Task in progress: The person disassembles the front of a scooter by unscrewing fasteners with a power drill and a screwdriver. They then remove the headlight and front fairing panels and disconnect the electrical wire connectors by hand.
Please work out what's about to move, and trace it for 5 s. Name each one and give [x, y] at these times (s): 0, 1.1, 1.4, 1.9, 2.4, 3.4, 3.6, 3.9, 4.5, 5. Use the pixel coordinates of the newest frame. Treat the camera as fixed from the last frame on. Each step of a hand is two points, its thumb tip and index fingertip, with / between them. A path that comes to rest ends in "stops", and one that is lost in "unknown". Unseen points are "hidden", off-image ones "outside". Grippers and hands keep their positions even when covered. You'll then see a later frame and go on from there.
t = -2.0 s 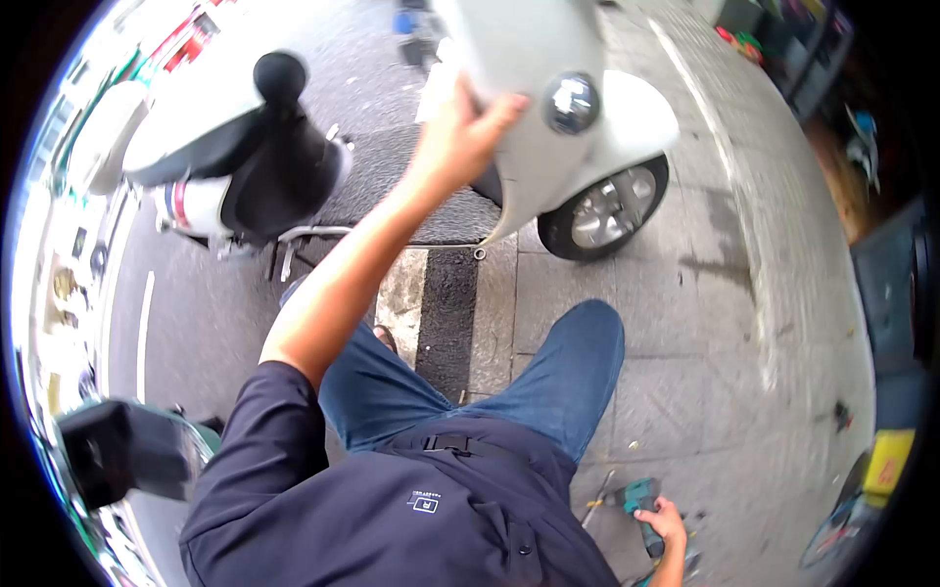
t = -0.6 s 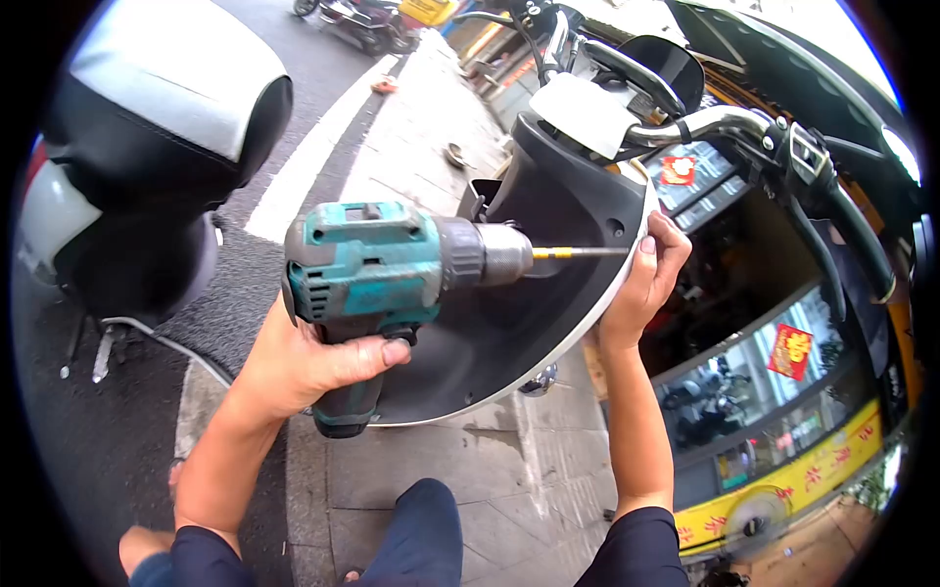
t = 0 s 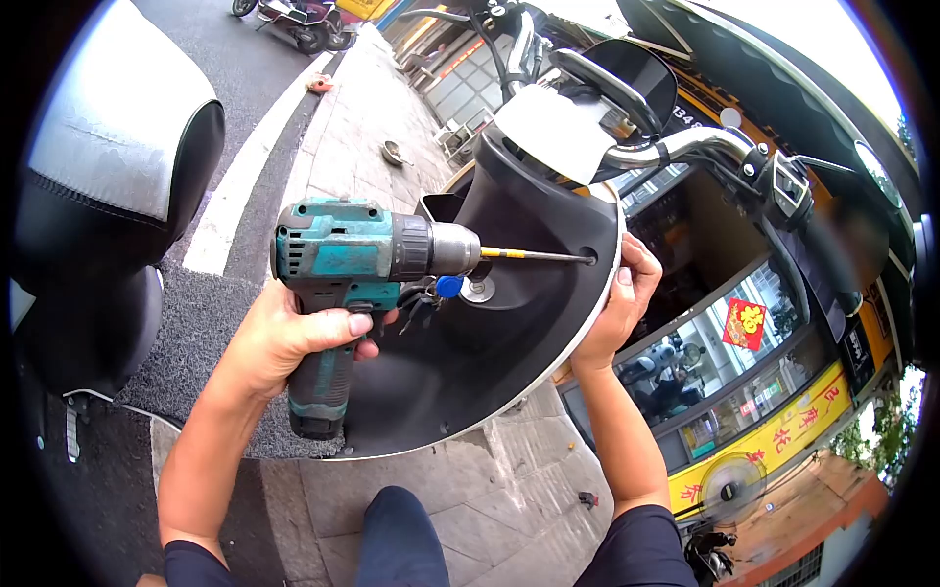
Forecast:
teal cordless drill: [342, 261] [353, 143] [192, 239] [138, 427] [192, 395] [280, 438] [274, 440] [266, 445] [281, 457] [271, 443]
small silver screw: [589, 258] [596, 262] [529, 307] [270, 418] [283, 416] [307, 411] stops
left hand: [370, 321]/[377, 277] [356, 233]/[389, 182] [202, 324]/[242, 247] [155, 463]/[153, 425] [205, 431]/[211, 395] [277, 477]/[293, 435] [278, 480]/[292, 440] [270, 484]/[288, 451] [284, 467]/[314, 423] [276, 468]/[304, 419]
right hand: [621, 273]/[623, 247] [620, 272]/[623, 252] [595, 312]/[618, 274] [270, 426]/[272, 421] [316, 414]/[302, 403] [428, 431]/[412, 426] [427, 433]/[410, 428] [423, 433]/[408, 427] [429, 438]/[408, 435] [466, 445]/[448, 460]

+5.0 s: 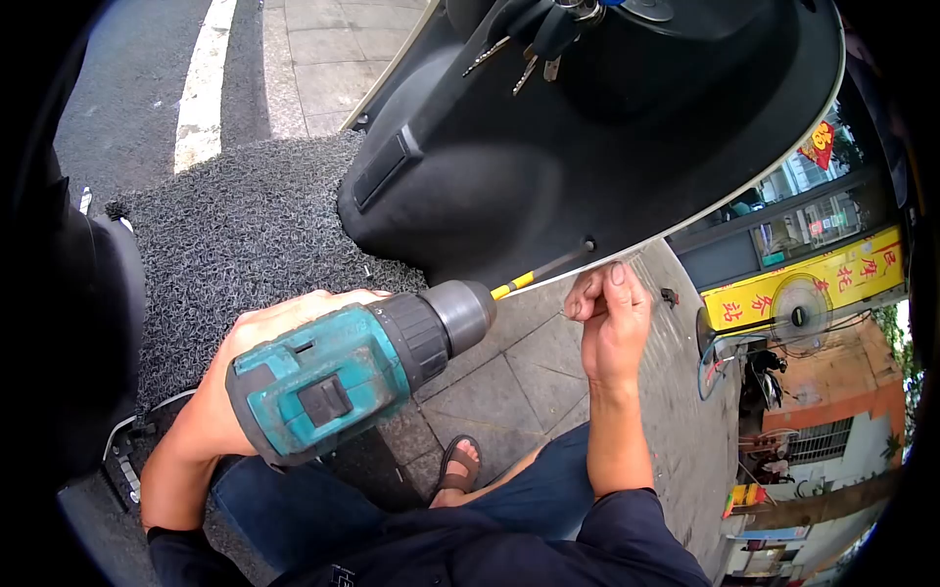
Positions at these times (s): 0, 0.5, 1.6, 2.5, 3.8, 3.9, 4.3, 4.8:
teal cordless drill: [326, 382] [187, 383] [298, 407] [294, 394] [192, 388] [192, 369] [244, 365] [517, 361]
small silver screw: hidden hidden [442, 299] [442, 299] [335, 263] [339, 265] [338, 311] hidden
left hand: [352, 424]/[367, 307] [239, 428]/[214, 348] [330, 441]/[342, 411] [320, 428]/[337, 401] [223, 410]/[229, 361] [224, 388]/[234, 347] [245, 409]/[241, 349] [463, 413]/[452, 409]
right hand: [622, 266]/[595, 293] [413, 301]/[400, 297] [423, 316]/[404, 320] [461, 302]/[459, 291] [336, 264]/[333, 277] [332, 274]/[332, 283] [295, 429]/[268, 324] [544, 389]/[525, 373]

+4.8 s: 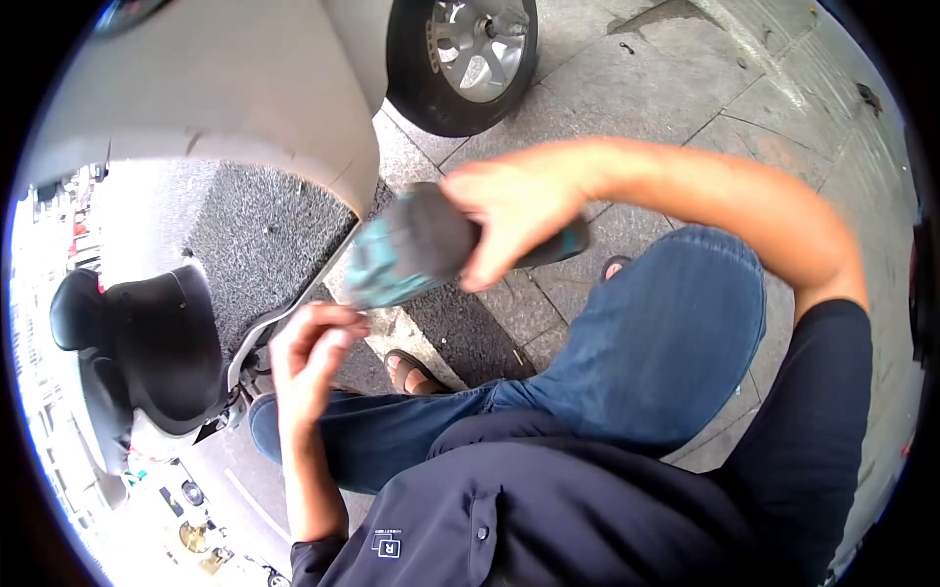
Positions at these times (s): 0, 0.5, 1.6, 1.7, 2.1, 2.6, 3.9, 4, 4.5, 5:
teal cordless drill: [414, 242] [593, 158] [507, 107] [503, 109] [493, 98] [491, 97] [539, 122] [536, 152] [508, 232] [503, 234]
left hand: [346, 332]/[350, 324] [348, 217]/[393, 200] [356, 195]/[381, 199] [356, 194]/[381, 197] [352, 192]/[379, 193] [353, 191]/[380, 193] [399, 220]/[402, 210] [401, 209]/[401, 198] [385, 208]/[385, 202] [385, 210]/[388, 204]
right hand: [487, 285]/[484, 249] [594, 178]/[567, 175] [517, 120]/[503, 126] [516, 127]/[496, 123] [512, 109]/[496, 107] [512, 108]/[498, 110] [545, 136]/[525, 141] [542, 166]/[520, 170] [509, 235]/[491, 250] [506, 236]/[488, 251]

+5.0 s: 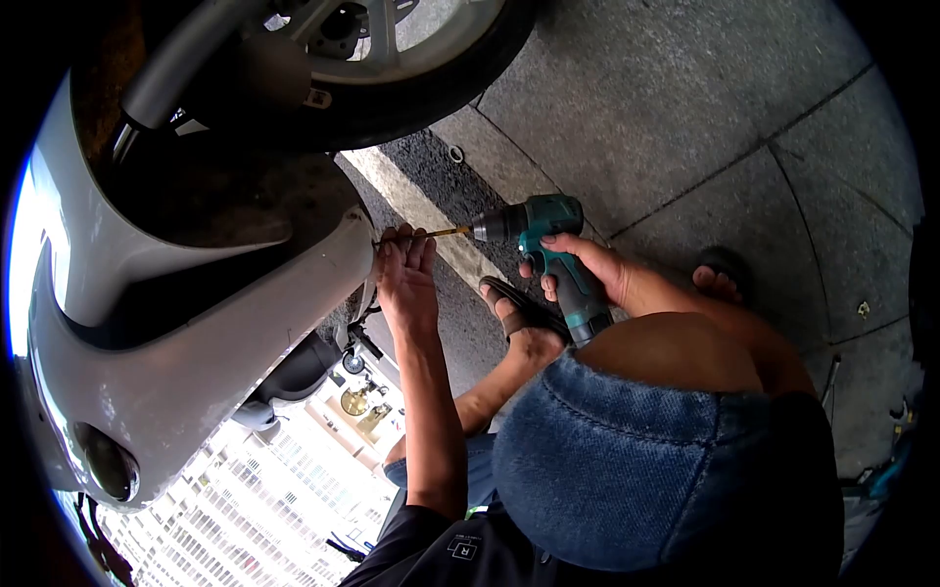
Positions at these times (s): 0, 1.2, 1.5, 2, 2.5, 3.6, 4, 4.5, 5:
teal cordless drill: [546, 227] [551, 230] [575, 216] [670, 187] hidden hidden hidden [835, 539] hidden
left hand: [386, 249]/[392, 231] [380, 254]/[377, 235] [396, 240]/[398, 229] [389, 294]/[391, 283] [314, 303]/[317, 293] [316, 353]/[289, 327] [224, 467]/[218, 404] [153, 479]/[162, 450] [122, 489]/[152, 463]
right hand: [545, 240]/[530, 250] [549, 243]/[536, 253] [576, 239]/[558, 248] [651, 227]/[639, 207] [896, 327]/[910, 285] unknown

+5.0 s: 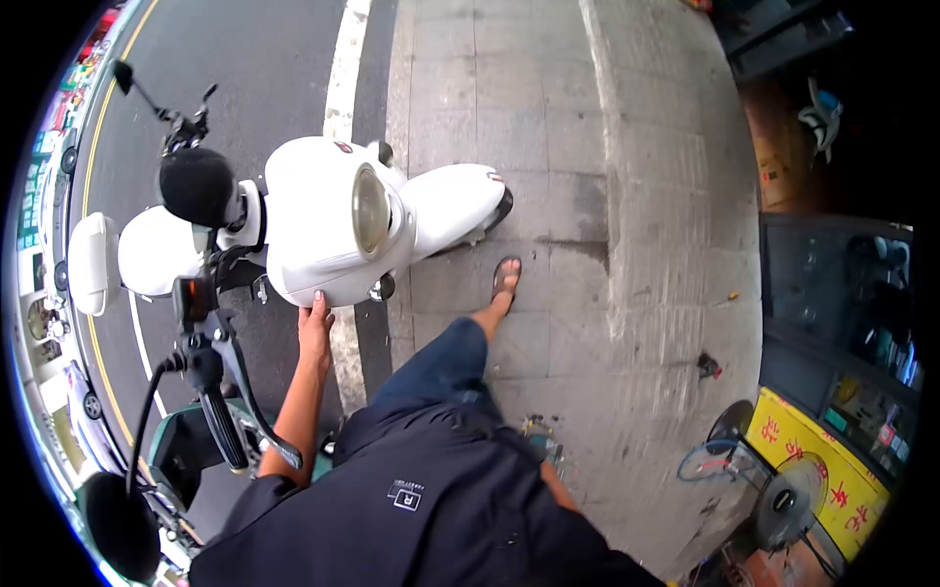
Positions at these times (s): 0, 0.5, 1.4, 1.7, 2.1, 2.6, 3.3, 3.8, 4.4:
teal cordless drill: [557, 345] [644, 252] [660, 75] [630, 53] outside outside [220, 104] [202, 194] [224, 195]
left hand: [316, 293]/[312, 289] [308, 300]/[292, 305] [276, 301]/[277, 301] [269, 224]/[265, 253] [199, 129]/[221, 148] [199, 117]/[197, 116] [267, 96]/[278, 96] [303, 28]/[333, 45] [288, 189]/[321, 192]
right hand: [523, 471]/[538, 471] [635, 253]/[628, 258] [664, 86]/[663, 90] [636, 65]/[646, 63] outside outside [225, 88]/[228, 89] [198, 181]/[212, 178] [220, 182]/[237, 185]

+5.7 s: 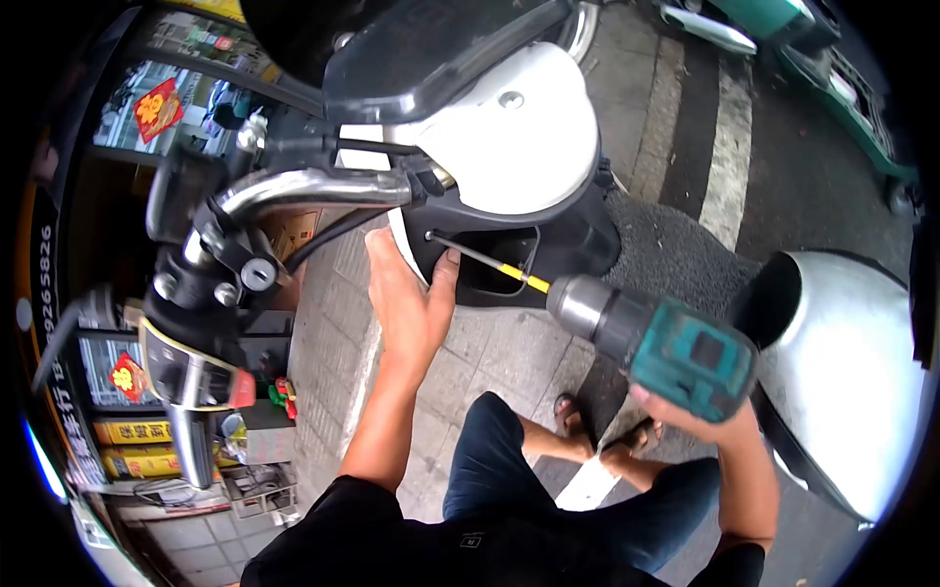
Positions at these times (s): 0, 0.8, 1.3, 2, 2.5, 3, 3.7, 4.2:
teal cordless drill: [687, 357] [694, 420] [678, 389] [670, 395] [616, 357] [609, 354] [628, 356] [670, 396]
small silver screw: [430, 236] [496, 316] [591, 327] [602, 310] hidden hidden hidden hidden
small silver screw: hidden hidden hidden hidden [502, 293] [502, 293] [505, 298] [597, 298]
left hand: [441, 252]/[407, 230] [448, 260]/[401, 246] [588, 330]/[601, 321] [581, 294]/[585, 292] [514, 304]/[530, 294] [456, 296]/[469, 275] [474, 286]/[477, 255] [584, 303]/[595, 303]
right hand: [639, 408]/[634, 372] [661, 434]/[668, 386] [657, 405]/[662, 381] [649, 410]/[653, 382] [594, 379]/[593, 355] [594, 378]/[600, 353] [608, 378]/[607, 355] [648, 409]/[657, 386]

